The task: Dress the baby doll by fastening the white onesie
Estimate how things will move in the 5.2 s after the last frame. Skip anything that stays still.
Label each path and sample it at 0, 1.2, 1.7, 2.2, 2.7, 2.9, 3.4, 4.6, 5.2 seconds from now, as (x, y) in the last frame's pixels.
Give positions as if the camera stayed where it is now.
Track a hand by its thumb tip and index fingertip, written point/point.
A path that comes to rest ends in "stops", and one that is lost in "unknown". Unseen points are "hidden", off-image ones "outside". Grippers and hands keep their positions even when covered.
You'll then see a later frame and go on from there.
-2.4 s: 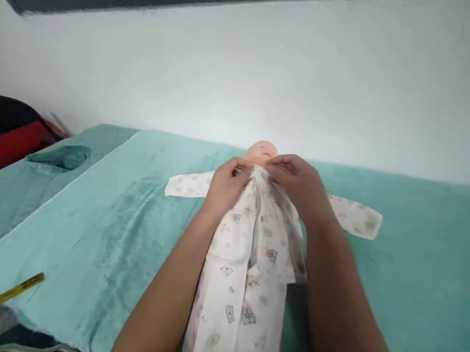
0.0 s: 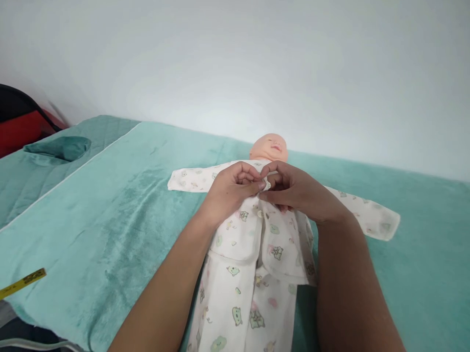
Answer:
white printed baby onesie: (253, 242) (248, 262) (249, 262) (249, 259) (249, 260) (249, 259) (248, 259) (253, 249) (253, 249)
left hand: (269, 183)/(261, 181) (263, 223)/(265, 222) (269, 215)/(267, 218) (267, 218)/(269, 216) (269, 216)/(265, 215) (270, 216)/(264, 213) (271, 217)/(264, 212) (182, 199)/(177, 180) (175, 217)/(175, 198)
right hand: (261, 196)/(262, 183) (264, 237)/(280, 244) (275, 214)/(281, 230) (272, 215)/(273, 240) (270, 218)/(270, 220) (267, 223)/(270, 217) (263, 221)/(267, 216) (348, 230)/(354, 213) (352, 261)/(359, 238)

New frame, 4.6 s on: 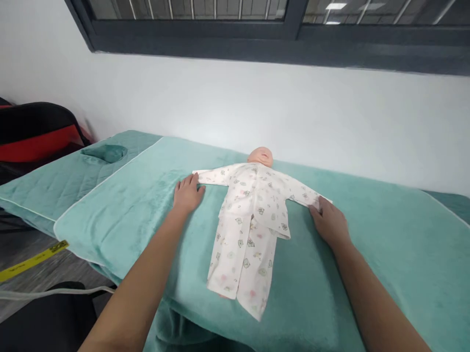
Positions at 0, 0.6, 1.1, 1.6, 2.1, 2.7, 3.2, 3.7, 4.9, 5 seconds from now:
white printed baby onesie: (250, 215) (250, 215) (250, 215) (253, 219) (251, 217) (250, 214) (250, 208) (253, 198) stops
left hand: (202, 186)/(198, 174) (199, 195)/(198, 185) (213, 303)/(215, 273) (227, 299)/(232, 282) (217, 281)/(220, 267) (226, 214)/(231, 207) (242, 204)/(242, 193) (244, 190)/(241, 181) (236, 191)/(233, 183) (236, 191)/(233, 183)
right hand: (312, 207)/(318, 198) (312, 221)/(317, 209) (249, 320)/(260, 301) (264, 340)/(264, 345) (303, 256)/(303, 243) (274, 223)/(266, 215) (265, 209)/(267, 202) (266, 199)/(271, 188) (271, 201)/(269, 191) (271, 204)/(271, 193)

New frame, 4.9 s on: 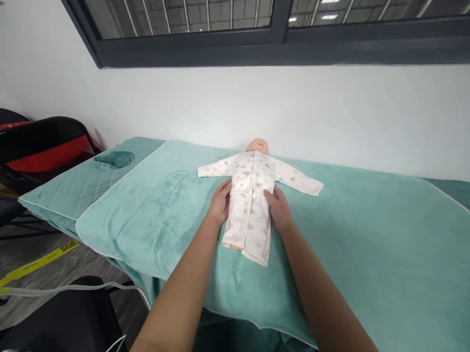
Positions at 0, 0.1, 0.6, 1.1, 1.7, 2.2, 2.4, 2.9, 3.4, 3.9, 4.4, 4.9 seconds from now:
left hand: (234, 185)/(232, 179) (234, 186)/(232, 179) (241, 202)/(234, 186) (239, 221)/(230, 199) (229, 226)/(230, 220) (225, 232)/(228, 226) (232, 256)/(232, 236) (226, 255)/(230, 245) (224, 257)/(225, 254) (220, 262)/(223, 256) (251, 261)/(249, 259) (246, 260)/(249, 255)
right hand: (266, 193)/(265, 184) (266, 196)/(267, 186) (265, 220)/(271, 210) (265, 225)/(274, 209) (244, 252)/(245, 241) (234, 249)/(242, 257) (235, 249)/(243, 257) (242, 264)/(242, 270) (248, 265)/(239, 255) (271, 277)/(268, 274) (274, 275)/(273, 275) (266, 273)/(267, 257)

